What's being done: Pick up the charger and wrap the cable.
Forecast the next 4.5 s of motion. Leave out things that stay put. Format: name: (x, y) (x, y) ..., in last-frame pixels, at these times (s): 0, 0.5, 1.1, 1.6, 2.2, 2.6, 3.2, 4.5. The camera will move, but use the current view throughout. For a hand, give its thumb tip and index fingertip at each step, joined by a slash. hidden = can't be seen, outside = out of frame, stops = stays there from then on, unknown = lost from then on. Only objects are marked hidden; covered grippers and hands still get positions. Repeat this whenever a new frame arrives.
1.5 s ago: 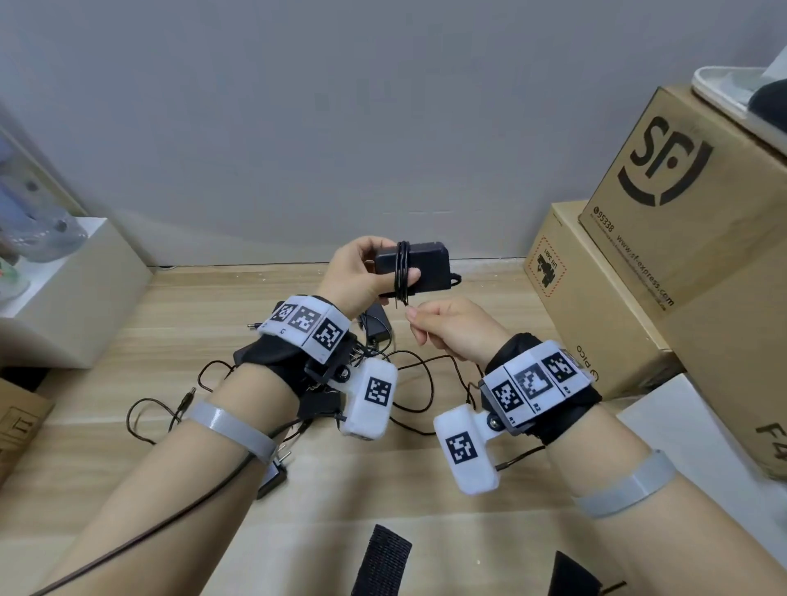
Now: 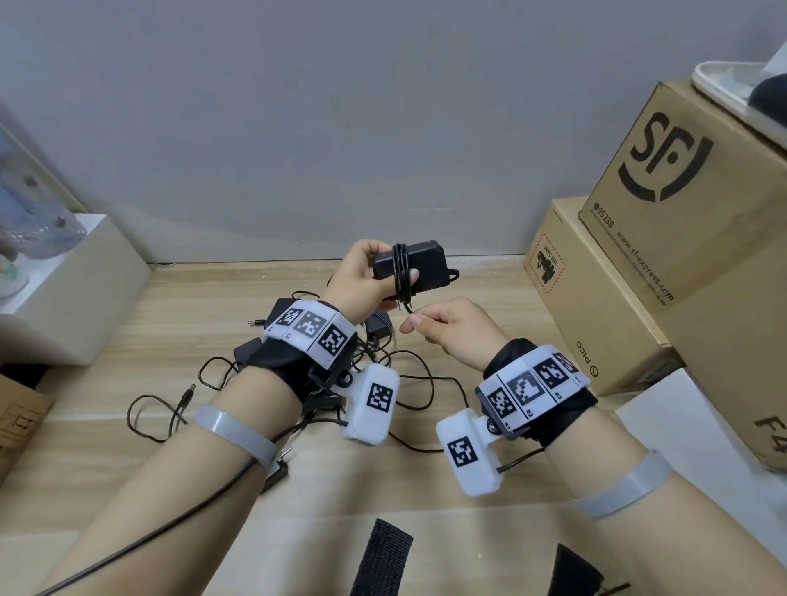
black charger with cable: (412, 267) (402, 264) (403, 262) (405, 260) (413, 267) (416, 279) (422, 302) (432, 330)
left hand: (414, 274)/(395, 255) (402, 267)/(382, 253) (406, 264)/(397, 255) (403, 272)/(385, 246) (411, 276)/(403, 247) (419, 288)/(418, 253) (427, 309)/(426, 280) (435, 293)/(433, 288)
right hand: (412, 311)/(399, 324) (415, 305)/(397, 310) (423, 254)/(408, 245) (440, 263)/(435, 273) (428, 276)/(425, 281) (430, 273)/(427, 270) (422, 263)/(434, 262) (435, 291)/(433, 306)

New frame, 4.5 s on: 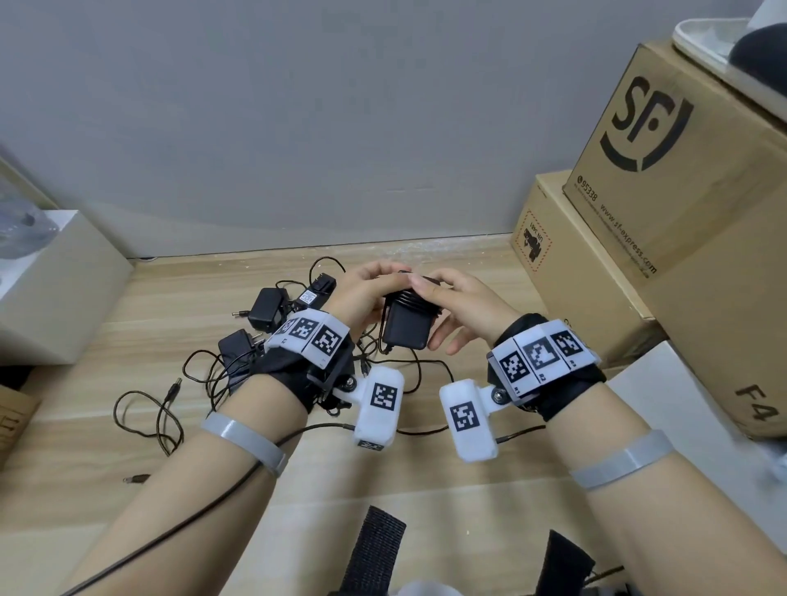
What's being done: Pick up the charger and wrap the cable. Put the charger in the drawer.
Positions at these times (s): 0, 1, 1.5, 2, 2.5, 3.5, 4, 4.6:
black charger with cable: (408, 313) outside outside outside outside hidden hidden hidden
small black charger with cable: hidden hidden hidden hidden hidden (347, 309) (356, 298) (382, 312)
left hand: (412, 275)/(411, 270) outside outside outside outside (321, 395)/(319, 377) (295, 375)/(278, 342) (309, 389)/(277, 356)
right hand: (410, 273)/(411, 288) outside outside outside outside (365, 363)/(354, 357) (346, 325)/(341, 296) (366, 342)/(367, 328)

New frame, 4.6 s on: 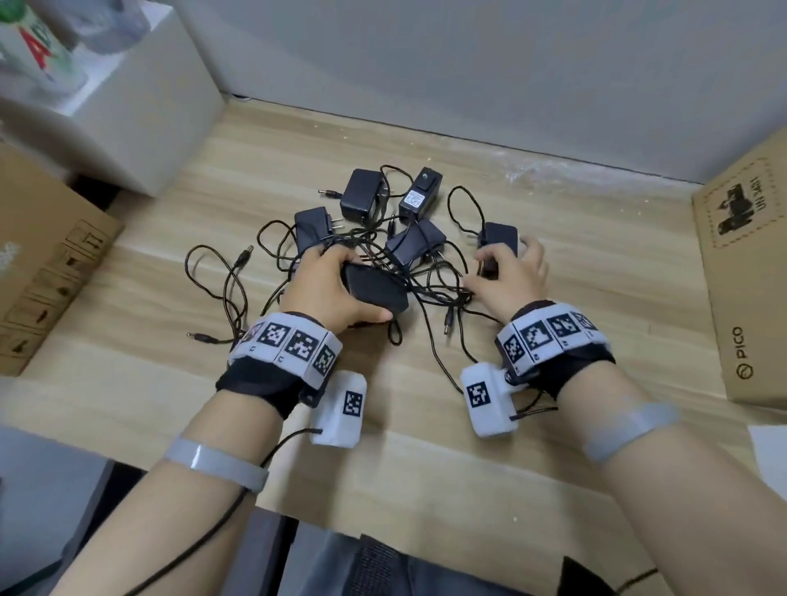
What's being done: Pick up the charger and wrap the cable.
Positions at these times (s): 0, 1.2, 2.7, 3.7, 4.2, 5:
black charger with cable: (375, 289) (540, 85) (496, 106) (442, 154) (462, 162) (509, 169)
small black charger with cable: (498, 245) (529, 259) stops
left hand: (388, 310)/(361, 260) outside/(589, 57) outside (463, 55)/(509, 72) (518, 71)/(552, 75) (592, 127)/(579, 109)
right hand: (465, 276)/(470, 259) (538, 116)/outside (514, 144)/(511, 94) (634, 35)/(618, 65) outside/(710, 11) (582, 87)/(588, 95)

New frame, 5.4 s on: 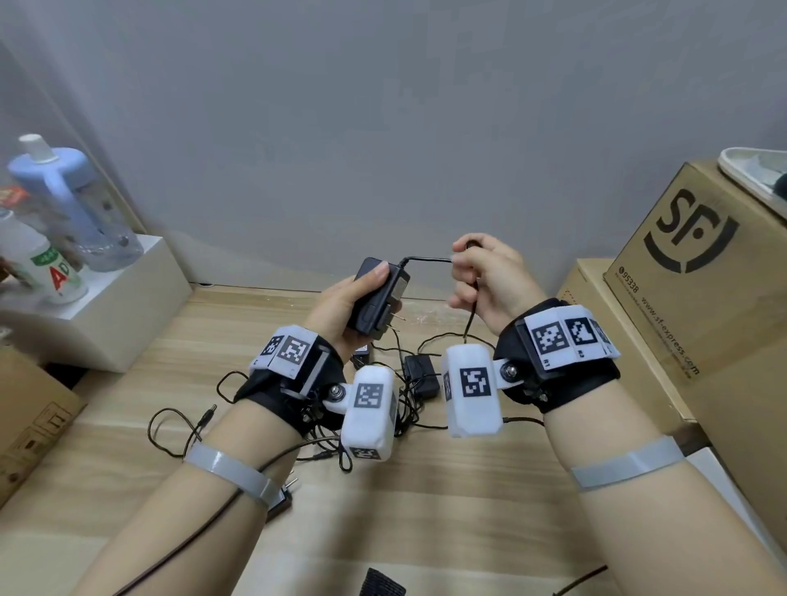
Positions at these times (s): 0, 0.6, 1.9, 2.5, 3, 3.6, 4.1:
black charger with cable: (376, 297) (349, 260) (393, 287) (413, 302) (403, 281) (417, 333) (414, 281)
left hand: (390, 265)/(394, 278) (353, 240)/(365, 244) (401, 297)/(387, 265) (408, 327)/(405, 284) (410, 288)/(390, 264) (422, 354)/(418, 309) (421, 306)/(402, 266)
right hand: (453, 254)/(459, 247) (460, 320)/(435, 316) (392, 310)/(388, 334) (432, 286)/(425, 288) (404, 323)/(399, 339) (407, 314)/(415, 308) (417, 311)/(411, 324)

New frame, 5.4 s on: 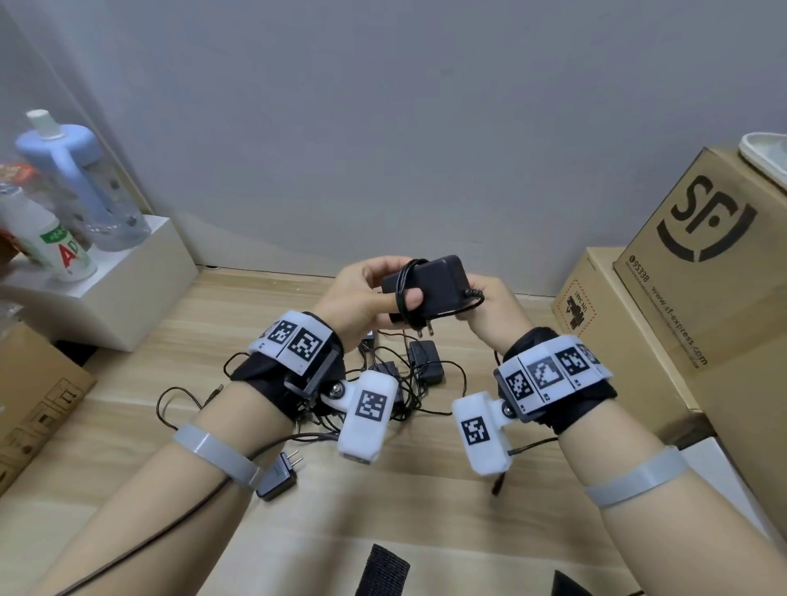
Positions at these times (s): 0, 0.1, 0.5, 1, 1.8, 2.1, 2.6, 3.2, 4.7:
black charger with cable: (427, 290) (425, 278) (421, 286) (424, 328) (411, 280) (405, 288) (406, 293) (416, 292) (416, 327)
left hand: (425, 307)/(421, 273) (427, 292)/(420, 264) (424, 290)/(409, 268) (428, 341)/(421, 304) (414, 288)/(408, 257) (412, 297)/(405, 266) (419, 293)/(419, 261) (415, 305)/(422, 257) (425, 335)/(418, 302)
right hand: (446, 298)/(432, 299) (433, 308)/(424, 322) (416, 332)/(408, 353) (422, 313)/(428, 316) (413, 338)/(410, 347) (416, 322)/(412, 323) (427, 286)/(417, 280) (438, 274)/(429, 281) (415, 295)/(426, 289)

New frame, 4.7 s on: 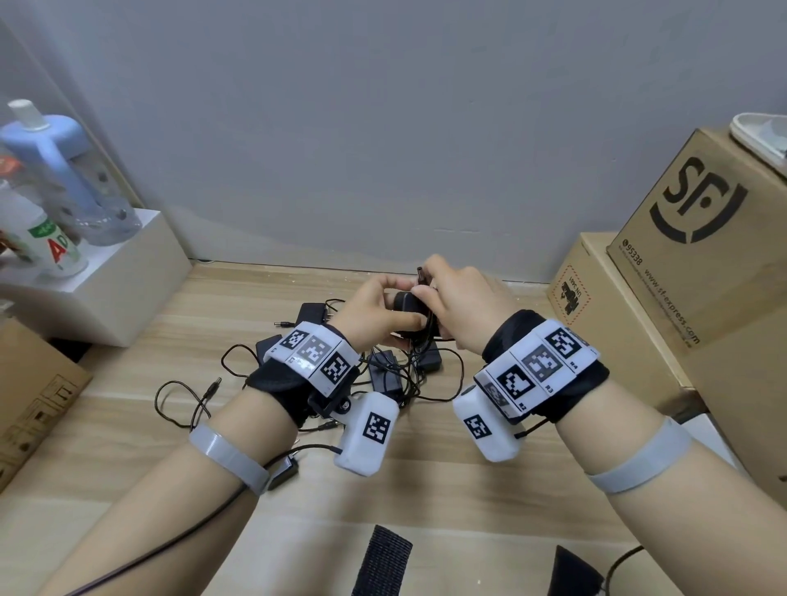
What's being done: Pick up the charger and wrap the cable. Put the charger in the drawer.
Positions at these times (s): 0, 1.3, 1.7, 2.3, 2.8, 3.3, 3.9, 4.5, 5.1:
black charger with cable: (414, 313) (403, 376) (317, 465) outside outside outside hidden hidden hidden
black charger with cable: (283, 472) (283, 472) (283, 472) (283, 472) (283, 472) (283, 472) (283, 472) (269, 453) (290, 417)
left hand: (423, 321)/(416, 288) (407, 344)/(418, 346) (288, 433)/(303, 429) outside outside outside (136, 539)/(134, 518) (266, 459)/(245, 428) (241, 394)/(241, 392)
right hand: (413, 280)/(423, 275) (420, 332)/(403, 336) (322, 442)/(330, 448) outside outside outside (179, 523)/(165, 527) (279, 461)/(279, 431) (273, 412)/(282, 388)

